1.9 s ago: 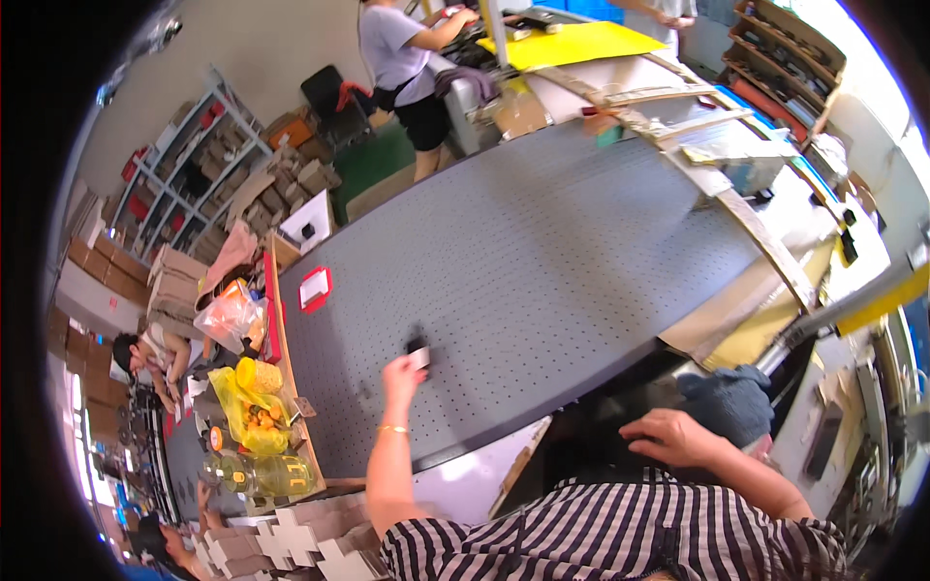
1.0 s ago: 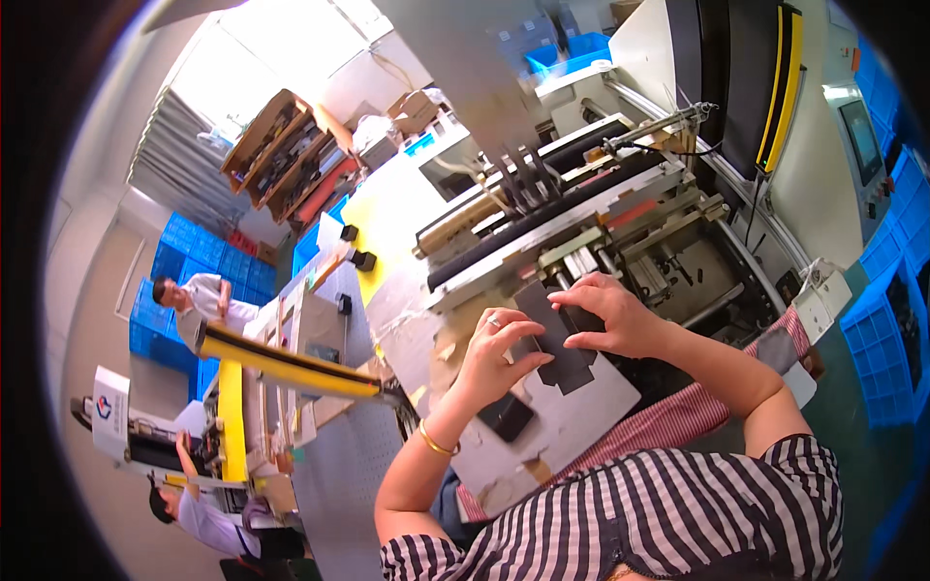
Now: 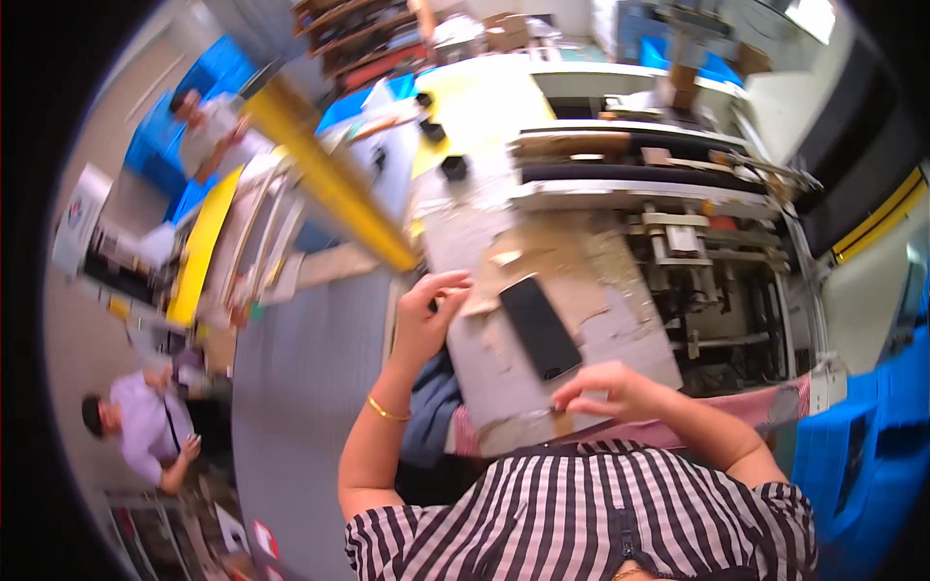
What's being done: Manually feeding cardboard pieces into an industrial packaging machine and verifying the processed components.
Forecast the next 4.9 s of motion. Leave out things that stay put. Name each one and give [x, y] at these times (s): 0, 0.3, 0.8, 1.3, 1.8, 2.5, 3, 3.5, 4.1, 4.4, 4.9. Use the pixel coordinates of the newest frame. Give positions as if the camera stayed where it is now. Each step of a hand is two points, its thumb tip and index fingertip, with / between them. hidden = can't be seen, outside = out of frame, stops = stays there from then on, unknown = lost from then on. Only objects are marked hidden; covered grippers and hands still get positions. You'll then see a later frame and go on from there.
black cardboard box blank: hidden outside outside [274, 531] [636, 439] [675, 137] hidden hidden hidden hidden hidden
black cardboard box blank: hidden hidden hidden hidden hidden hidden hidden outside outside [297, 510] [565, 414]
left hand: [461, 295]/[460, 275] [328, 510]/[331, 510] outside [318, 511]/[321, 509] [583, 404]/[592, 391] [656, 121]/[648, 90] [589, 231]/[587, 180] [347, 552]/[349, 551] outside [316, 510]/[319, 508] [554, 428]/[558, 420]
right hand: [574, 404]/[561, 394] [440, 490]/[428, 483] [374, 521]/[365, 517] [378, 498]/[364, 487] [621, 398]/[606, 368] [691, 123]/[682, 103] [645, 294]/[635, 285] [417, 496]/[411, 490] [382, 527]/[375, 523] [376, 506]/[362, 499] [596, 412]/[582, 384]

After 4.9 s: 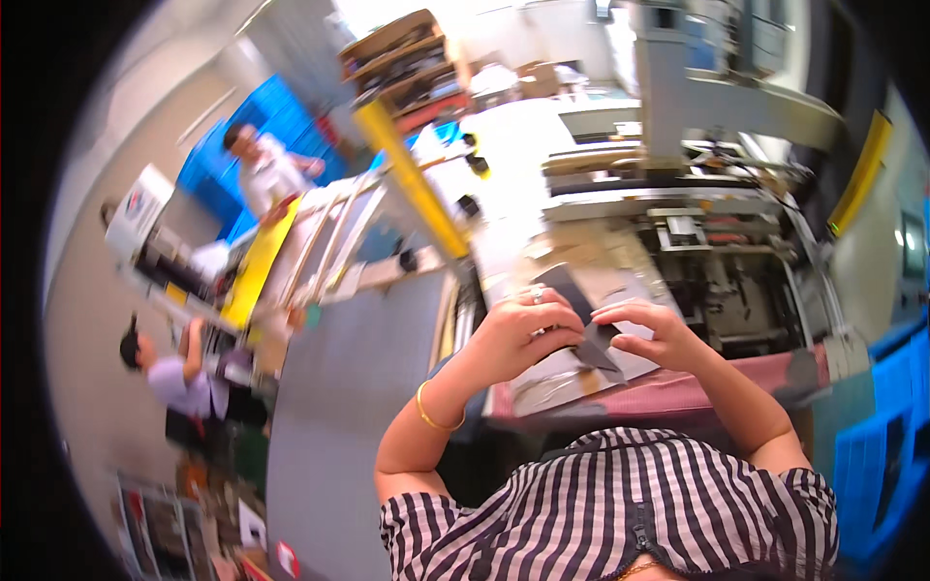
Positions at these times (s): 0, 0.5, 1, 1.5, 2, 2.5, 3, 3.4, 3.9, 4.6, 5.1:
black cardboard box blank: [577, 317] [676, 205] [674, 134] hidden hidden hidden hidden hidden hidden hidden hidden
black cardboard box blank: hidden hidden hidden outside outside outside [430, 388] [655, 269] [685, 117] hidden hidden
left hand: [572, 343]/[575, 332] [651, 220]/[654, 190] [660, 121]/[640, 80] [406, 359]/[406, 353] outside outside [455, 386]/[447, 373] [629, 290]/[630, 271] [650, 133]/[638, 106] [450, 311]/[452, 305] outside
right hand: [611, 346]/[597, 322] [685, 212]/[686, 171] [683, 102]/[682, 81] [548, 414]/[533, 406] [410, 497]/[402, 494] [426, 507]/[418, 503] [501, 368]/[481, 348] [662, 287]/[658, 253] [673, 131]/[668, 115] [574, 393]/[563, 391] [416, 490]/[408, 489]

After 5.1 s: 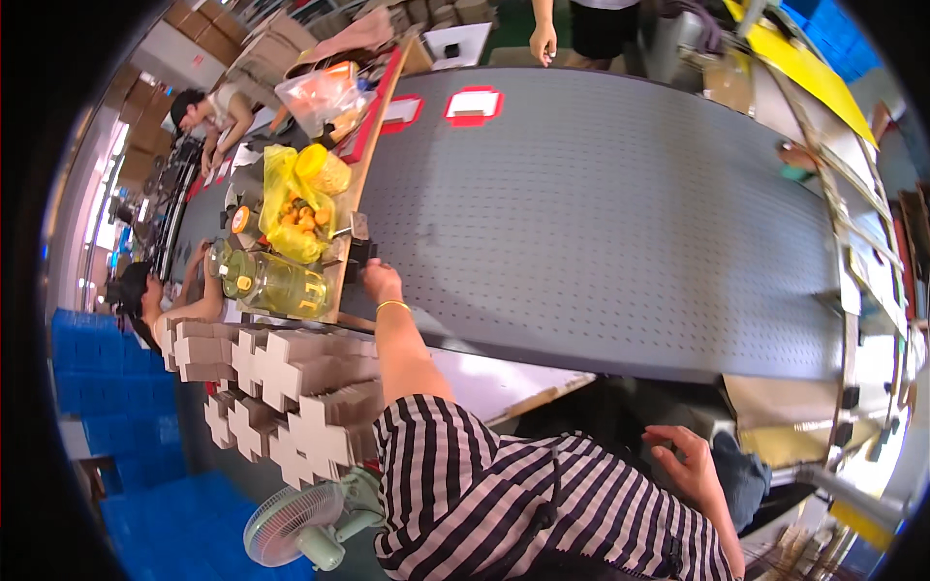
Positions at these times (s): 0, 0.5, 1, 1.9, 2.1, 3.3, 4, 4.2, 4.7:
black cardboard box blank: [362, 254] [373, 258] [775, 575] hidden hidden hidden hidden hidden hidden
black cardboard box blank: hidden hidden hidden hidden hidden [349, 261] [472, 227] [714, 363] outside
left hand: [379, 269]/[375, 265] [362, 254]/[360, 257] [756, 540]/[766, 538] outside unknown
right hand: [655, 454]/[651, 431] [618, 433]/[617, 410] [755, 564]/[780, 553] outside unknown

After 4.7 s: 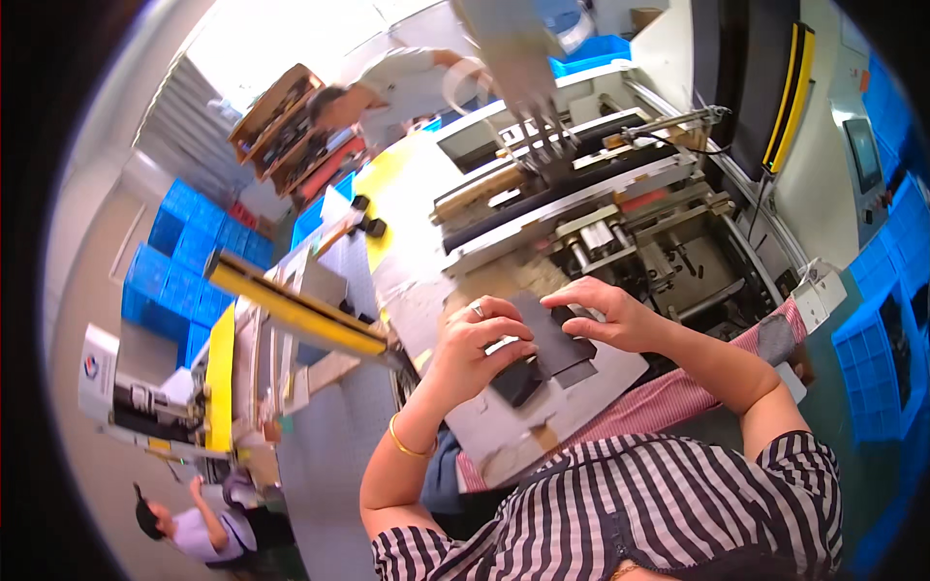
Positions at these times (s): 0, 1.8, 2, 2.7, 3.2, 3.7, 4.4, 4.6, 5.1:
black cardboard box blank: hidden outside outside [391, 515] [574, 344] [551, 132] hidden hidden hidden
left hand: [529, 351]/[526, 334] outside outside [381, 529]/[374, 524] [553, 348]/[551, 330] [525, 130]/[503, 101] [387, 436]/[389, 432] [396, 563]/[399, 561] outside
right hand: [565, 334]/[548, 304] [436, 572]/[429, 570] [437, 575]/[431, 573] [408, 504]/[386, 492] [591, 339]/[577, 306] [552, 118]/[542, 95] [521, 451]/[512, 448] [472, 512]/[466, 511] [421, 565]/[417, 566]

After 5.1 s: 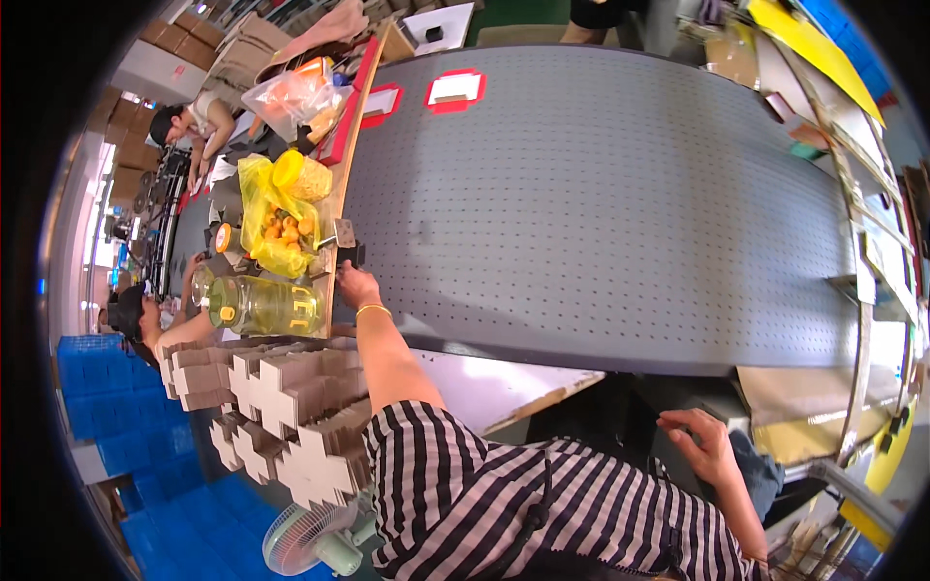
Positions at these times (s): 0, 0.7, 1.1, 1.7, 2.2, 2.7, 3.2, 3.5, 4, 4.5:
black cardboard box blank: [352, 256] [654, 258] outside outside hidden hidden hidden hidden hidden hidden
small formed black box: [861, 474] [861, 474] [861, 474] [861, 474] [861, 474] [861, 474] [861, 474] [865, 461] [839, 430] [791, 482]
left hand: [351, 271]/[343, 266] [633, 259]/[631, 259] outside outside outside [858, 420]/[851, 418] [855, 456]/[853, 465] [865, 454]/[871, 451] [837, 421]/[845, 394] [784, 476]/[792, 457]
right hand: [672, 437]/[667, 417] [713, 498]/[725, 476] outside outside unknown

